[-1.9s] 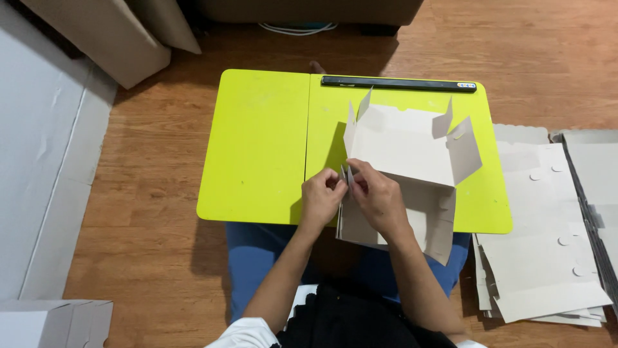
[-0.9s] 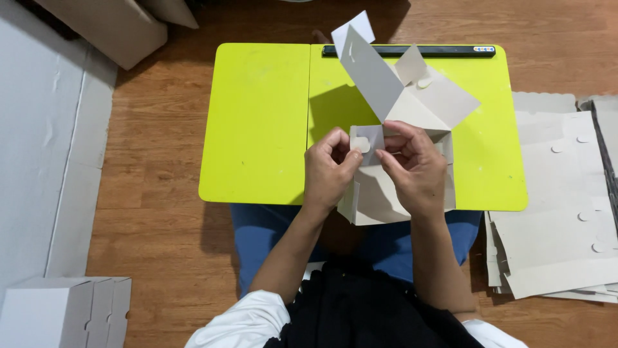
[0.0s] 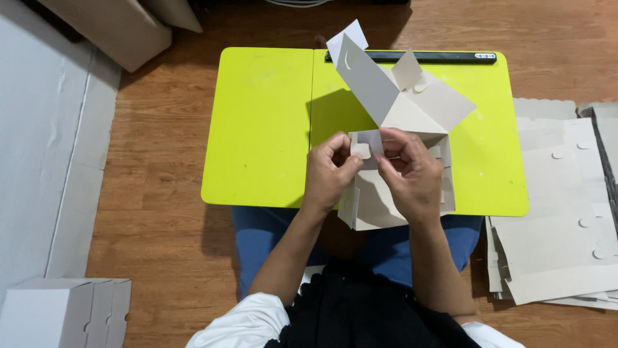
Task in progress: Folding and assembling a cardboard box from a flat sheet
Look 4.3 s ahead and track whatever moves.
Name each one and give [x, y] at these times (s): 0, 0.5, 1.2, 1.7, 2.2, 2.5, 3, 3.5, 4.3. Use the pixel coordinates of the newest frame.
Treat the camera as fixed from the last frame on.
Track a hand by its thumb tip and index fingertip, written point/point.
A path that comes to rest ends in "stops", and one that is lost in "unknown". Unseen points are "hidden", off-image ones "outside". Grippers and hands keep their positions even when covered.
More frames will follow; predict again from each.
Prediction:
white cardboard box: [401, 128] [402, 131] [408, 132] [403, 130] [404, 130] [403, 128] [398, 124] [380, 138] [366, 118]
left hand: [359, 158]/[353, 161] [363, 150]/[353, 162] [365, 153]/[354, 164] [359, 150]/[353, 162] [357, 148]/[359, 161] [361, 146]/[360, 159] [353, 138]/[344, 148] [337, 132]/[318, 120] [308, 35]/[313, 25]
right hand: [378, 155]/[384, 127] [376, 154]/[380, 129] [375, 151]/[374, 134] [369, 150]/[362, 138] [370, 148]/[368, 134] [369, 150]/[369, 137] [357, 163]/[354, 127] [452, 118]/[458, 94] [427, 57]/[433, 41]

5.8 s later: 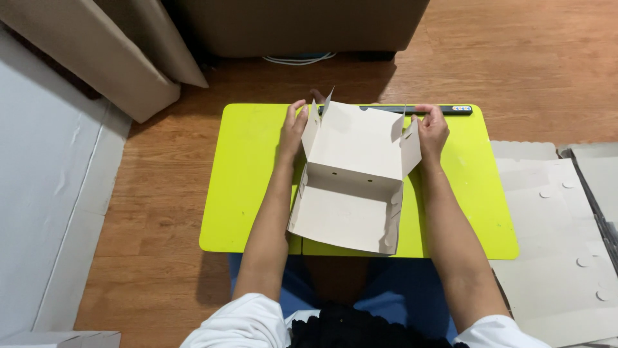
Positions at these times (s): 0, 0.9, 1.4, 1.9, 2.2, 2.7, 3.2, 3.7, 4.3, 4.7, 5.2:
white cardboard box: [353, 172] [355, 123] [356, 128] [346, 129] [344, 134] [341, 125] [338, 124] [340, 118] [342, 112] stops
left hand: [306, 106]/[305, 100] [310, 125]/[290, 72] [309, 149]/[286, 126] [421, 77]/[408, 89] [393, 110]/[396, 106] [387, 113]/[388, 107] [395, 120]/[396, 120] [394, 121]/[396, 123] [395, 123]/[396, 115] [391, 125]/[390, 122] [386, 128]/[386, 132]
right hand: [413, 118]/[415, 108] [428, 108]/[428, 85] [417, 107]/[418, 109] [406, 110]/[407, 116] [413, 110]/[409, 114] [400, 113]/[401, 117] [399, 113]/[402, 115] [402, 112]/[402, 114] [402, 114]/[403, 117] [395, 118]/[397, 122] [392, 119]/[396, 122]

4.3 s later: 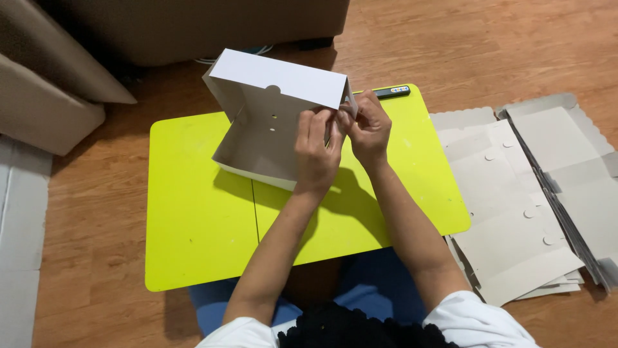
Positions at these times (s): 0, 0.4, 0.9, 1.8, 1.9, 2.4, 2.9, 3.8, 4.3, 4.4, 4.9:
white cardboard box: [277, 116] [276, 112] [274, 115] [264, 117] [264, 117] [262, 120] [268, 116] [324, 143] [313, 143] [315, 145] [312, 138]
left hand: [333, 120]/[332, 112] [330, 122]/[328, 119] [326, 126]/[326, 131] [323, 120]/[321, 118] [322, 122]/[320, 117] [321, 122]/[317, 114] [328, 134]/[324, 112] [286, 185]/[245, 131] [299, 177]/[253, 135] [299, 174]/[249, 136] [285, 158]/[250, 126]
right hand: [338, 109]/[341, 112] [333, 114]/[336, 117] [330, 116]/[335, 117] [328, 112]/[334, 111] [327, 113]/[332, 112] [328, 115]/[330, 109] [323, 121]/[327, 109] [378, 95]/[381, 87] [303, 162]/[316, 140] [298, 167]/[303, 146] [285, 149]/[285, 145]

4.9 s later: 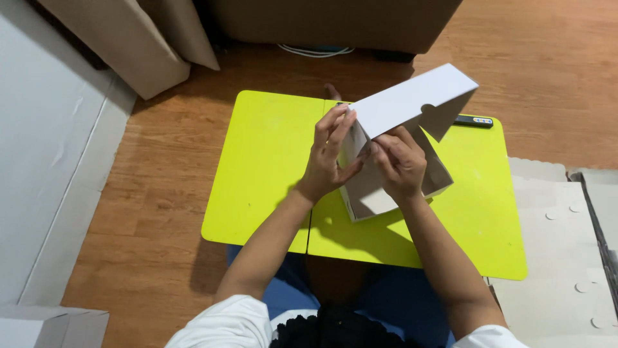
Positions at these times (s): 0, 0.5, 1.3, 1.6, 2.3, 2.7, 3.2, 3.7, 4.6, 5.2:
white cardboard box: [404, 140] [414, 123] [409, 121] stops
left hand: [369, 153]/[353, 113] [347, 129]/[352, 117] [360, 138]/[359, 134] [360, 137]/[357, 135] [354, 131]/[351, 133] [353, 131]/[353, 129] [355, 133]/[357, 129] [356, 135]/[358, 132] [353, 134]/[350, 134] [355, 134]/[350, 135]
right hand: [372, 144]/[372, 140] [384, 123]/[384, 122] [373, 135]/[380, 136] [368, 137]/[370, 139] [364, 142]/[364, 143] [367, 141]/[371, 142] [370, 140]/[371, 143] [367, 140]/[368, 143] [364, 141]/[361, 143] [362, 141]/[361, 144]

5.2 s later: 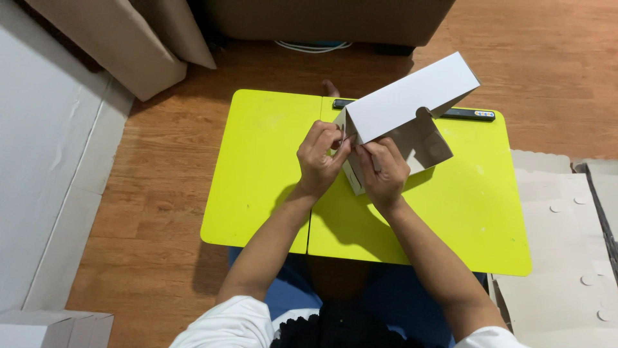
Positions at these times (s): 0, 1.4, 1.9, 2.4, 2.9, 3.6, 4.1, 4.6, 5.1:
white cardboard box: [403, 122] [404, 125] [412, 130] [411, 124] [406, 122] [406, 122] [413, 128] [416, 131] [419, 140]
left hand: [351, 136]/[346, 137] [359, 140]/[361, 136] [353, 135]/[356, 124] [348, 133]/[354, 129] [353, 133]/[350, 133] [353, 133]/[352, 133] [361, 141]/[353, 133] [359, 143]/[359, 141] [361, 146]/[363, 145]
right hand: [358, 144]/[357, 146] [364, 140]/[367, 142] [366, 142]/[368, 139] [372, 141]/[373, 142] [368, 140]/[369, 140] [371, 143]/[366, 141] [375, 143]/[373, 140] [374, 148]/[379, 139] [371, 148]/[376, 144]

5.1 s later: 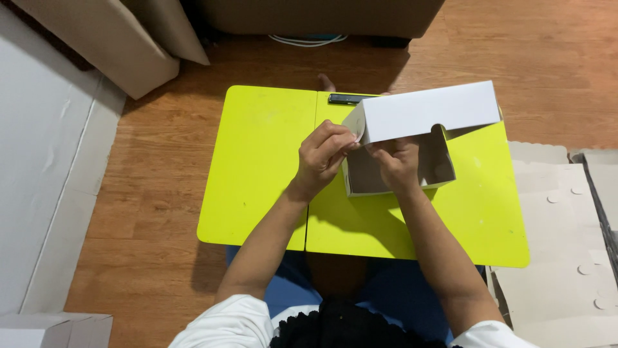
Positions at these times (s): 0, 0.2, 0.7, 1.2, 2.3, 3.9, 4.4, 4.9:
white cardboard box: [415, 135] [416, 134] [413, 134] [379, 139] [363, 151] [372, 150] stops
left hand: [357, 142]/[359, 141] [360, 147]/[358, 144] [370, 154]/[355, 142] [322, 122]/[321, 98] [312, 126]/[313, 96] stops
right hand: [368, 143]/[372, 140] [363, 144]/[364, 147] [371, 136]/[368, 140] [501, 193]/[482, 184] [414, 109]/[405, 108] unknown

